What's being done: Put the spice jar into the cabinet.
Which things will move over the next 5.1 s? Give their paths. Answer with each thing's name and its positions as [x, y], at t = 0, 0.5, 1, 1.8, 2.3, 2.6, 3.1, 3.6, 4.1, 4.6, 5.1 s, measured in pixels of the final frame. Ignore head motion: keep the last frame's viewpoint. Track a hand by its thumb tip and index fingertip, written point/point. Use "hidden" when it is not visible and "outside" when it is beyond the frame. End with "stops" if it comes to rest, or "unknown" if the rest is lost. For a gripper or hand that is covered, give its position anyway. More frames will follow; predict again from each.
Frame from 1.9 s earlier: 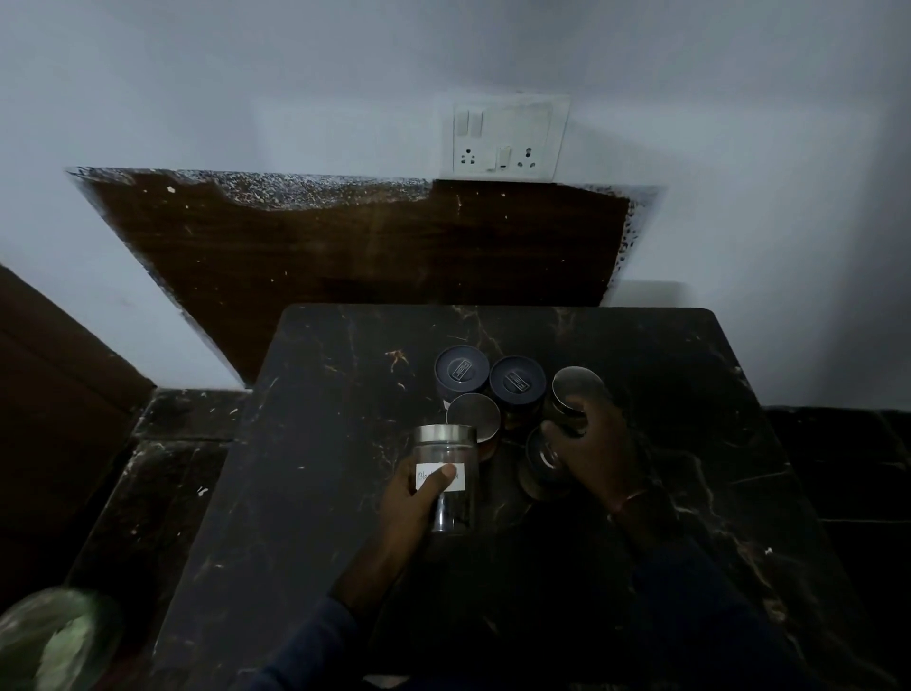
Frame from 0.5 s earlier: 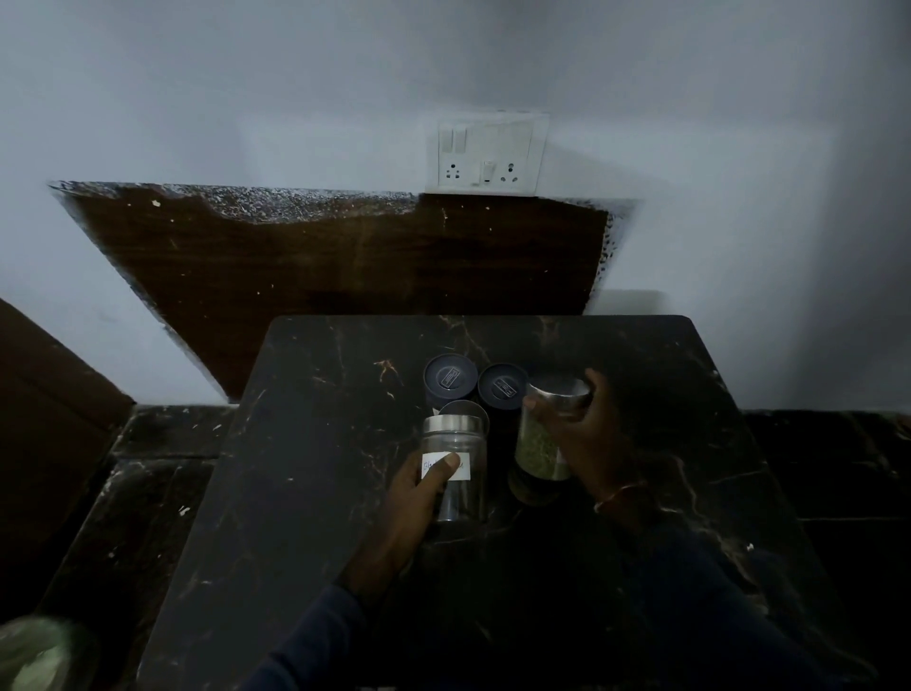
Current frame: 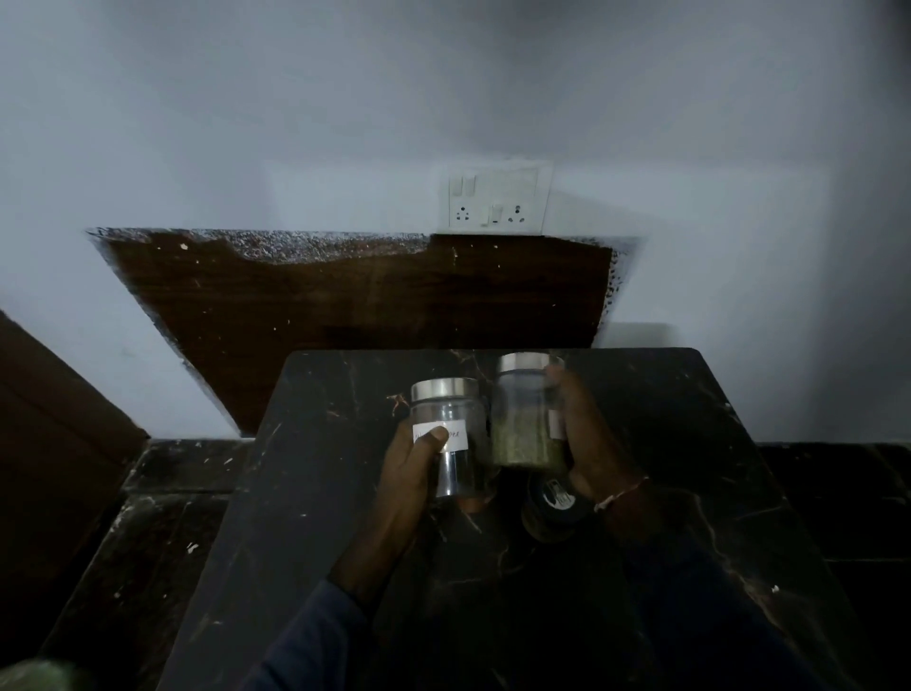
black pepper jar with silver lid: [448, 437] [417, 409] [402, 415] [456, 456] [473, 455] [455, 414] outside outside outside outside outside
green fennel jar with silver lid: [527, 415] [492, 399] [479, 426] [569, 472] [546, 495] [546, 495] outside hidden hidden hidden hidden
left hand: [440, 432]/[448, 420] [385, 398]/[416, 395] [403, 414]/[394, 400] [465, 457]/[445, 431] [478, 454]/[465, 423] [421, 401]/[442, 378] outside outside outside outside [474, 41]/[470, 59]
right hand: [549, 369]/[515, 380] [525, 355]/[484, 361] [469, 414]/[497, 370] [536, 485]/[604, 433] [523, 438]/[543, 392] [465, 379]/[473, 327] outside outside outside outside [506, 105]/[507, 111]

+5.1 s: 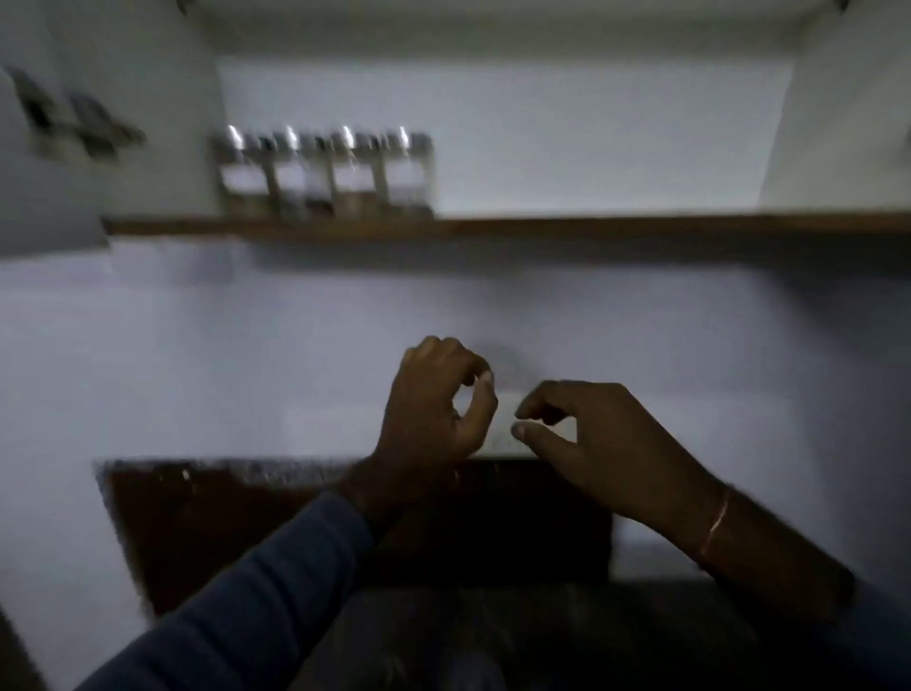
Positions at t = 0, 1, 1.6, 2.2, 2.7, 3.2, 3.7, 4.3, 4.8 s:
green fennel jar with silver lid: hidden hidden [532, 663] [485, 287] [468, 141] [470, 168] [459, 171] [455, 171] [452, 153]
left hand: [481, 375]/[478, 385] outside [522, 671]/[509, 632] [468, 306]/[453, 250] [454, 152]/[436, 210] [458, 161]/[428, 217] [453, 170]/[432, 206] [445, 177]/[433, 204] [434, 175]/[421, 207]
right hand: [511, 428]/[511, 428] outside/[628, 647] [547, 612]/[550, 571] [482, 286]/[521, 186] [451, 136]/[487, 79] [463, 167]/[485, 137] [456, 171]/[476, 144] [452, 172]/[473, 137] [461, 181]/[476, 190]

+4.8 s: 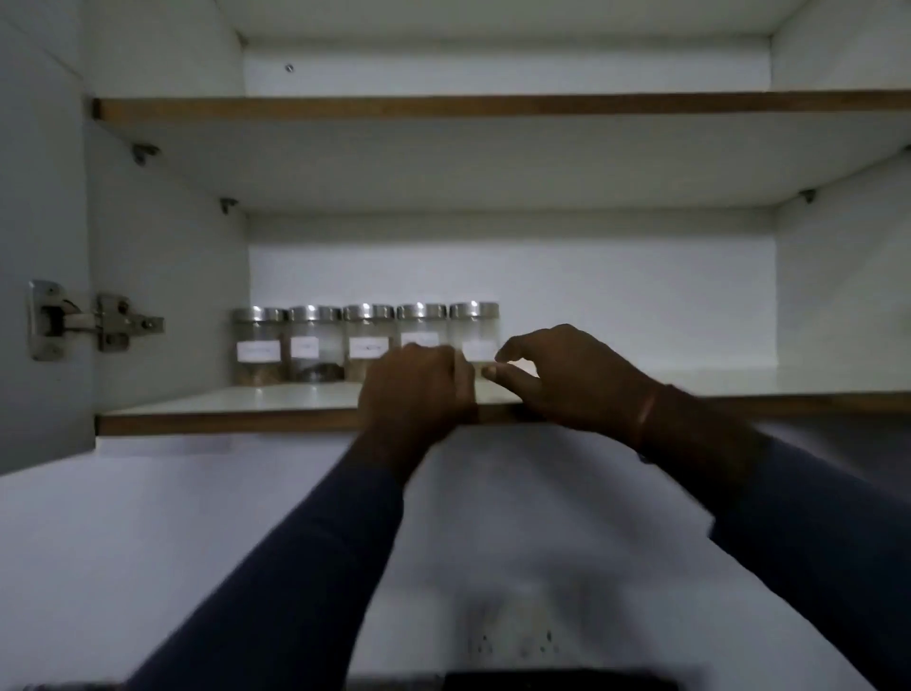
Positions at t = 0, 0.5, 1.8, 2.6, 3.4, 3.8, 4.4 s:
left hand: [456, 357]/[441, 386] outside outside outside outside outside outside
right hand: [487, 365]/[500, 369] outside outside outside outside outside outside

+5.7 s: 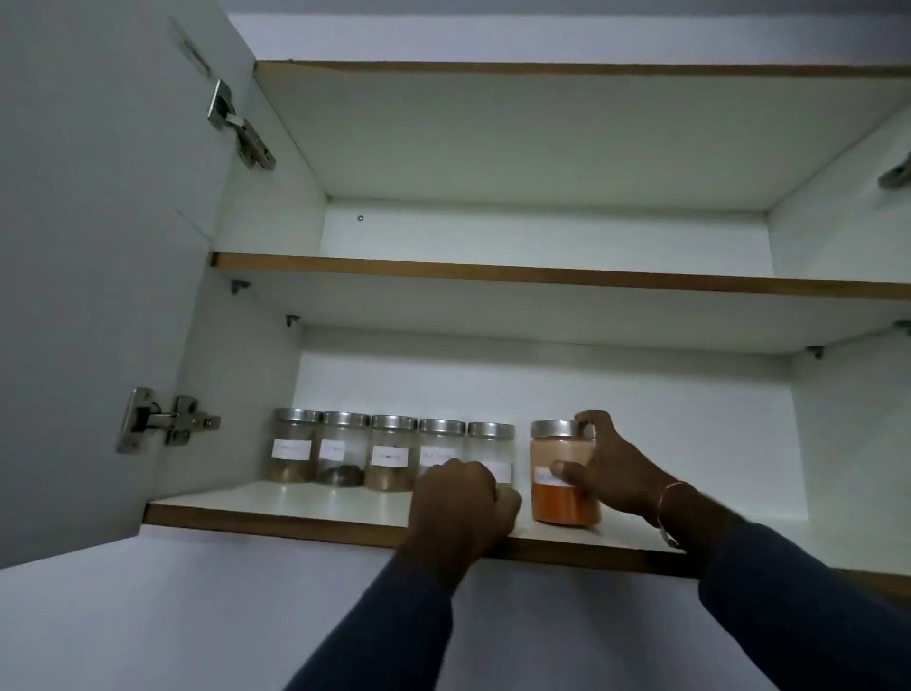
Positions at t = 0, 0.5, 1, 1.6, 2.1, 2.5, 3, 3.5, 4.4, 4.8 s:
red chilli powder jar with silver lid: [564, 473] [542, 466] stops
left hand: [505, 488]/[482, 514] [494, 480]/[479, 508] [491, 481]/[473, 508] outside/[552, 636] unknown
right hand: [554, 468]/[573, 423] [538, 467]/[553, 436] [532, 467]/[551, 429] [581, 668]/[574, 664] unknown

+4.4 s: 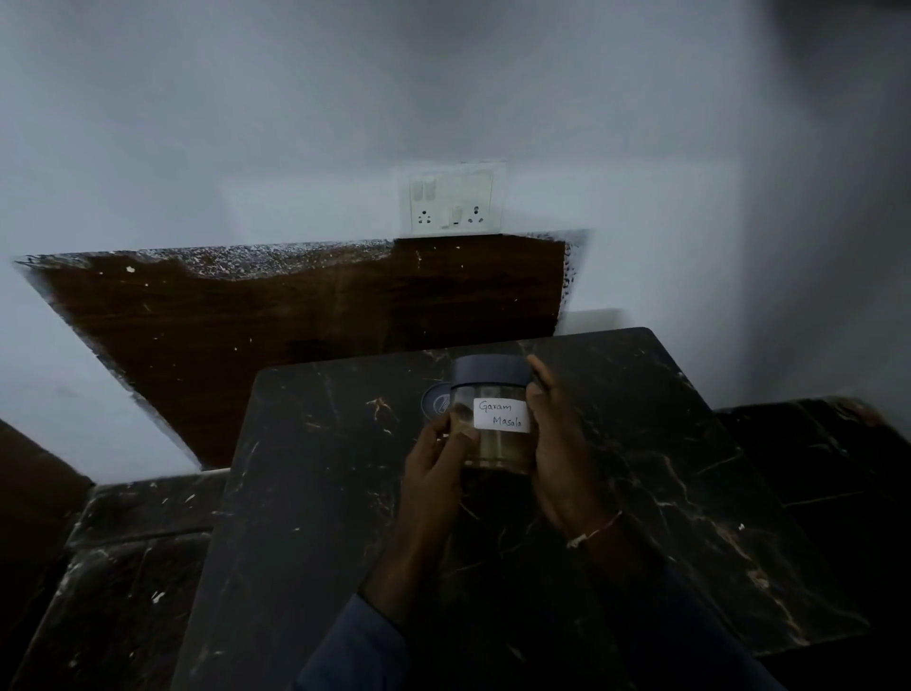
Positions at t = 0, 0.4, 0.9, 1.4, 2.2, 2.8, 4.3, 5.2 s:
garam masala jar with grey lid: [494, 415] [495, 415] [535, 198] outside outside outside outside outside
left hand: [471, 433]/[472, 410] [468, 430]/[477, 414] [528, 224]/[497, 196] outside outside outside outside outside
right hand: [528, 387]/[529, 354] [528, 383]/[534, 348] [563, 155]/[563, 101] outside outside outside outside outside

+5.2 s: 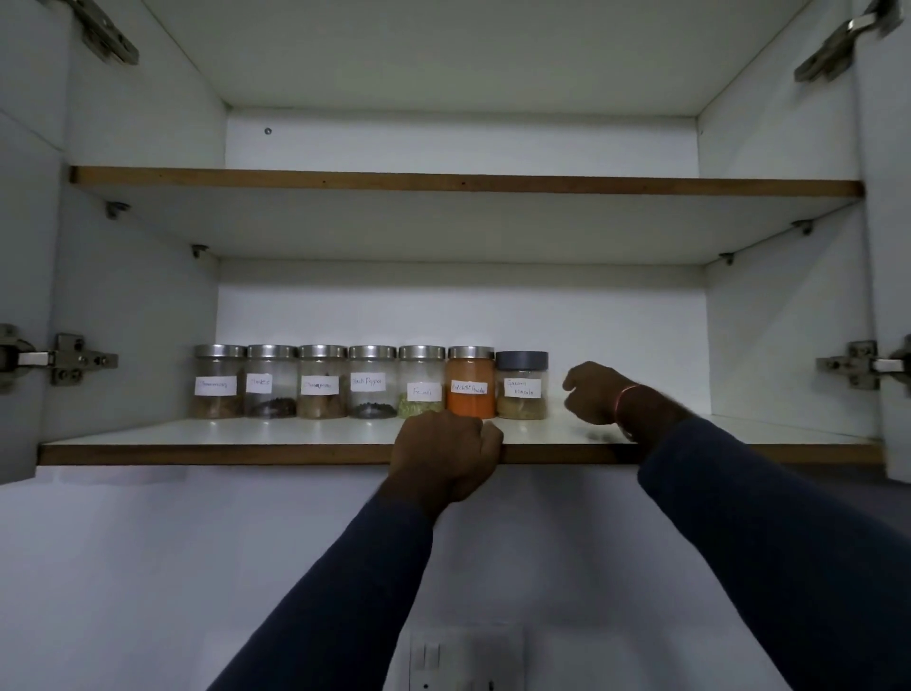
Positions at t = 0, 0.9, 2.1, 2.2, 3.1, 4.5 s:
left hand: [491, 420]/[469, 443] [493, 425]/[464, 451] outside outside outside outside
right hand: [570, 397]/[569, 387] [540, 373]/[535, 356] outside outside outside outside

